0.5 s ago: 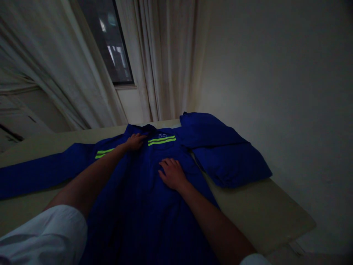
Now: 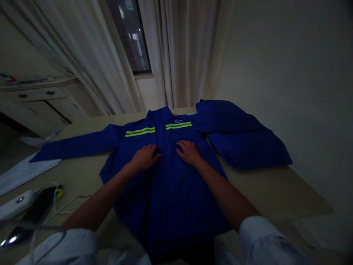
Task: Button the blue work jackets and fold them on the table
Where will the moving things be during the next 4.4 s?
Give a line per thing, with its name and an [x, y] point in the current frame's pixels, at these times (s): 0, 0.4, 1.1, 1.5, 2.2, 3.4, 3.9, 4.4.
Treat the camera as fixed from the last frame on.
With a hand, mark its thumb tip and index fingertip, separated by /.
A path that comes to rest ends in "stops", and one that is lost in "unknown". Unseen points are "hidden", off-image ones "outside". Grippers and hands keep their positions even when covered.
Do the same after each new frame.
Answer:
blue zip-front work jacket: [163, 162] [159, 164] [154, 169] [152, 169] [153, 172] [163, 167] [162, 166] [161, 164]
left hand: [158, 154]/[157, 148] [89, 200]/[102, 206] [156, 229]/[157, 218] [158, 247]/[160, 237] [158, 248]/[164, 246] [116, 186]/[120, 177] unknown
right hand: [177, 150]/[175, 145] [157, 190]/[142, 188] [175, 200]/[164, 193] [161, 239]/[156, 227] [162, 237]/[159, 235] [161, 131]/[160, 129] [175, 151]/[175, 148] [177, 148]/[177, 145]

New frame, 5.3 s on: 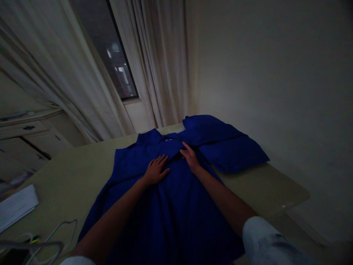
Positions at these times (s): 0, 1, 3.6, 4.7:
blue zip-front work jacket: [163, 184] [166, 189] hidden [153, 214]
left hand: [169, 168]/[168, 156] [154, 179]/[156, 165] unknown
right hand: [181, 149]/[182, 142] [189, 127]/[190, 122] [153, 170]/[155, 163] [205, 183]/[206, 174]

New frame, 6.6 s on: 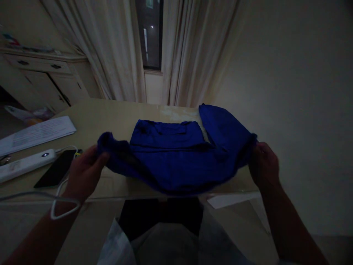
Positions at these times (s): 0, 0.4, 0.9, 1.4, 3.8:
blue zip-front work jacket: [174, 158] [170, 133] [168, 139] [199, 185] [184, 128]
left hand: [110, 154]/[112, 150] [136, 117]/[132, 124] [143, 129]/[141, 132] [155, 155]/[157, 152] [158, 128]/[158, 129]
right hand: [252, 147]/[249, 148] [203, 115]/[204, 120] [195, 135]/[198, 134] [247, 171]/[245, 153] [224, 129]/[229, 131]

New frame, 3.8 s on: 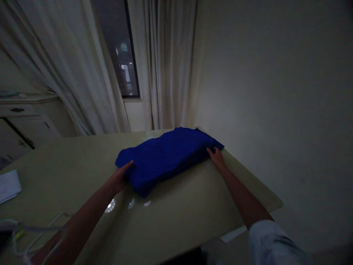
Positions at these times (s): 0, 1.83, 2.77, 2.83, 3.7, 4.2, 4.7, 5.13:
blue zip-front work jacket: [165, 156] [142, 143] [97, 141] stops
blue button-front work jacket: [204, 147] [145, 154] [99, 154] [98, 153] [165, 181] [159, 147] [160, 182] [162, 208]
left hand: [135, 162]/[136, 163] [106, 134]/[94, 127] [122, 153]/[129, 148] [120, 150]/[125, 147] [129, 170]/[115, 167] [126, 141]/[121, 139] unknown
right hand: [207, 147]/[213, 147] [172, 150]/[175, 149] [190, 184]/[187, 171] [190, 183]/[188, 172] [194, 168]/[199, 159] [195, 142]/[197, 133] [237, 184]/[232, 170] [173, 170]/[174, 163]

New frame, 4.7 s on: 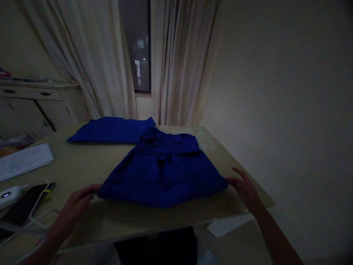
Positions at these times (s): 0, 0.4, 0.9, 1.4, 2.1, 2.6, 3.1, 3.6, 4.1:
blue button-front work jacket: [164, 169] [165, 189] [164, 187] [167, 184] [176, 181] [167, 177] [165, 178] stops
right hand: [233, 179]/[231, 168] [177, 161]/[178, 156] [158, 150]/[157, 152] [240, 149]/[243, 145] [220, 155]/[230, 151] [218, 154]/[226, 151] [217, 154]/[225, 151] [222, 151]/[233, 147] [167, 219]/[159, 204]

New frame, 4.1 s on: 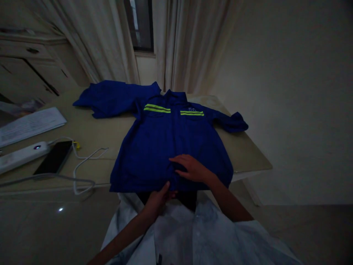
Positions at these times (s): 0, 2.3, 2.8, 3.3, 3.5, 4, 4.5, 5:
blue button-front work jacket: [173, 144] [172, 144] [173, 142] [170, 142] [171, 144] [175, 146] [174, 151] [174, 151]
right hand: [176, 172]/[168, 161] [205, 123]/[203, 120] [202, 124]/[201, 123] [201, 124]/[200, 124] [201, 123]/[200, 123] [203, 123]/[201, 122] [201, 120]/[200, 121] [178, 134]/[178, 135]

